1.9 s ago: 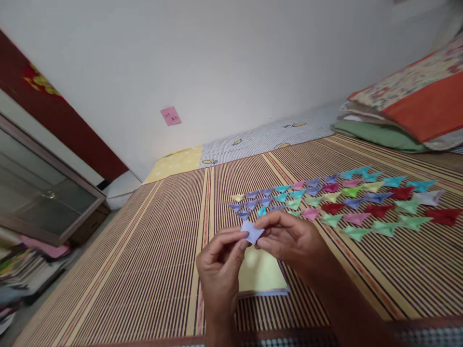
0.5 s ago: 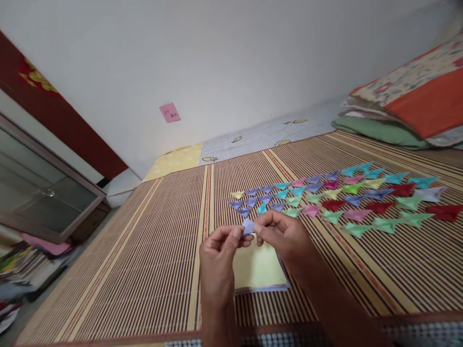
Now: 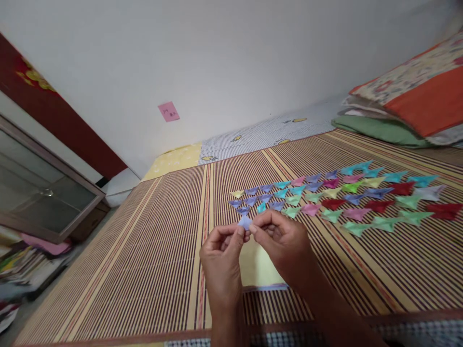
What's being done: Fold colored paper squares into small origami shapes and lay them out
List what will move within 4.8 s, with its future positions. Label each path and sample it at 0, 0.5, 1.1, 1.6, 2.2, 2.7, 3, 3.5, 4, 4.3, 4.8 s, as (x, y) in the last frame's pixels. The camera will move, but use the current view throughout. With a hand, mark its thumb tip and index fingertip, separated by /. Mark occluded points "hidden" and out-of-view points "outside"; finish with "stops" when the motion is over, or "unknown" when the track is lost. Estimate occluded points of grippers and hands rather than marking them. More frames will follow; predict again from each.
lavender origami paper: (245, 223) (247, 224) (247, 225) (248, 233) (252, 229) (250, 234) (252, 237) (259, 241) (260, 243) (260, 239) (260, 236)
left hand: (244, 226)/(241, 231) (247, 227)/(240, 230) (243, 226)/(247, 239) (250, 232)/(250, 248) (248, 229)/(252, 247) (246, 231)/(246, 231) (250, 233)/(244, 233) (258, 235)/(259, 247) (259, 235)/(259, 254) (259, 232)/(261, 248) (257, 230)/(259, 237)
right hand: (251, 226)/(253, 231) (252, 225)/(259, 228) (251, 228)/(256, 242) (254, 233)/(260, 253) (257, 233)/(265, 252) (256, 236)/(258, 248) (256, 239)/(260, 245) (264, 229)/(263, 242) (263, 229)/(266, 242) (267, 225)/(269, 238) (274, 228)/(269, 236)

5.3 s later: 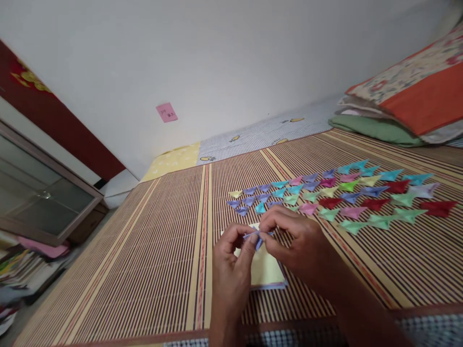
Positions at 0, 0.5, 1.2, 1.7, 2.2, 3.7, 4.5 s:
left hand: (256, 232)/(260, 238) (254, 235)/(260, 239) (245, 236)/(251, 238) (253, 232)/(253, 234) (246, 235)/(256, 236) (246, 239)/(257, 241) (254, 240)/(267, 241)
right hand: (264, 231)/(266, 241) (263, 233)/(262, 242) (266, 230)/(266, 241) (265, 232)/(264, 243) (266, 232)/(265, 244) (269, 231)/(265, 236) (275, 229)/(278, 237)

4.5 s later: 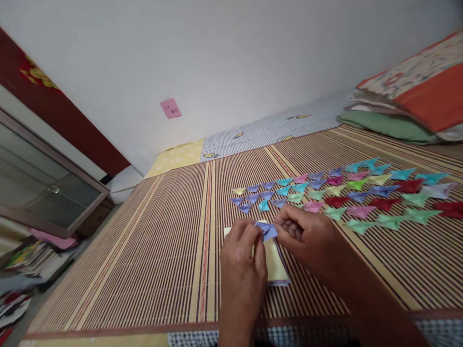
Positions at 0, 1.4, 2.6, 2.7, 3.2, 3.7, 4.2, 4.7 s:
lavender origami paper: (266, 230) (260, 234) (281, 220) (303, 208) (316, 215) (310, 219) stops
left hand: (257, 237)/(270, 238) (260, 236)/(266, 228) (244, 221)/(244, 225) (241, 221)/(242, 224) (245, 221)/(245, 225) (241, 222)/(243, 226) (238, 221)/(240, 225) (211, 221)/(212, 226)
right hand: (279, 226)/(282, 235) (267, 227)/(265, 233) (285, 215)/(281, 222) (311, 205)/(307, 211) (320, 210)/(317, 213) (312, 212)/(308, 214) (340, 209)/(335, 212) (276, 242)/(272, 240)

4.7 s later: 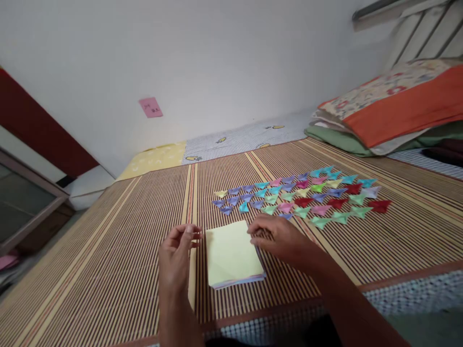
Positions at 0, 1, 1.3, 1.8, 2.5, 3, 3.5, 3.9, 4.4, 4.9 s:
pale yellow paper square: (232, 254) (228, 249) (229, 248) (229, 245) (229, 245) (229, 246) (244, 224) (235, 231) (233, 230) (233, 227)
left hand: (192, 224)/(194, 229) (195, 225)/(197, 231) (198, 225)/(200, 231) (200, 225)/(201, 232) (200, 225)/(202, 232) (200, 225)/(202, 232) (212, 223)/(215, 230) (219, 224)/(218, 217) (216, 224)/(218, 214) (211, 219)/(215, 217)
right hand: (254, 241)/(250, 240) (231, 273)/(233, 278) (231, 267)/(234, 273) (227, 281)/(229, 270) (221, 282)/(222, 267) (224, 273)/(223, 270) (249, 224)/(249, 227) (240, 238)/(239, 237) (240, 214)/(239, 213) (249, 204)/(259, 218)

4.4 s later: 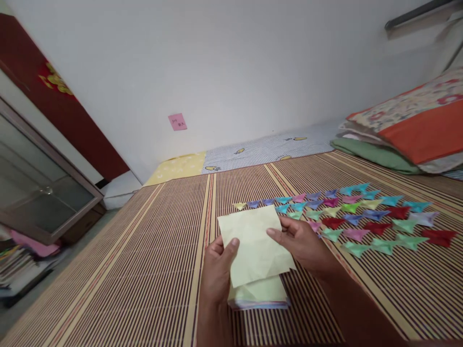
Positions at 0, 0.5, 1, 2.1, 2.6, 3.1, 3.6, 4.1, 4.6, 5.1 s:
pale yellow paper square: (255, 245) (255, 242) (254, 241) (267, 254) (271, 254) (254, 236) (257, 237) (270, 248) (248, 237) (244, 232)
left hand: (239, 238)/(239, 227) (234, 231)/(236, 230) (227, 233)/(213, 222) (261, 254)/(259, 257) (279, 263)/(270, 263) (255, 237)/(250, 235) (250, 237)/(247, 245) (259, 242)/(258, 255) (246, 237)/(250, 251) (243, 234)/(242, 241)
right hand: (264, 229)/(261, 228) (274, 220)/(284, 236) (270, 222)/(282, 226) (272, 227)/(277, 236) (267, 229)/(268, 226) (264, 234)/(263, 206) (272, 226)/(271, 225) (273, 226)/(273, 226) (264, 245)/(261, 243) (268, 233)/(269, 233)

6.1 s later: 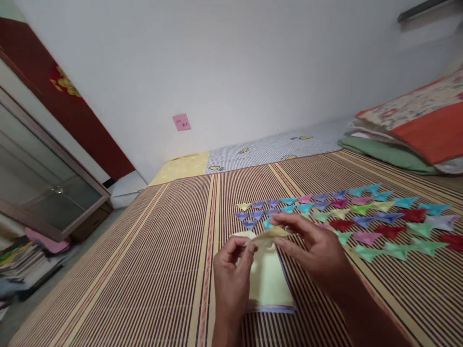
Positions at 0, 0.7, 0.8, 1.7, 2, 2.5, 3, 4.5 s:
pale yellow paper square: (266, 237) (246, 235) (252, 242) (280, 267) (282, 273) (278, 268) (258, 264) (247, 236)
left hand: (254, 243)/(255, 247) (248, 236)/(255, 239) (249, 239)/(256, 245) (252, 247)/(262, 270) (248, 240)/(264, 259) (264, 247)/(268, 259) (223, 231)/(255, 230) (249, 239)/(244, 244)
right hand: (276, 236)/(273, 222) (282, 234)/(271, 240) (286, 228)/(275, 228) (277, 238)/(276, 241) (273, 240)/(272, 245) (272, 231)/(266, 219) (257, 242)/(256, 243) (269, 241)/(264, 225)

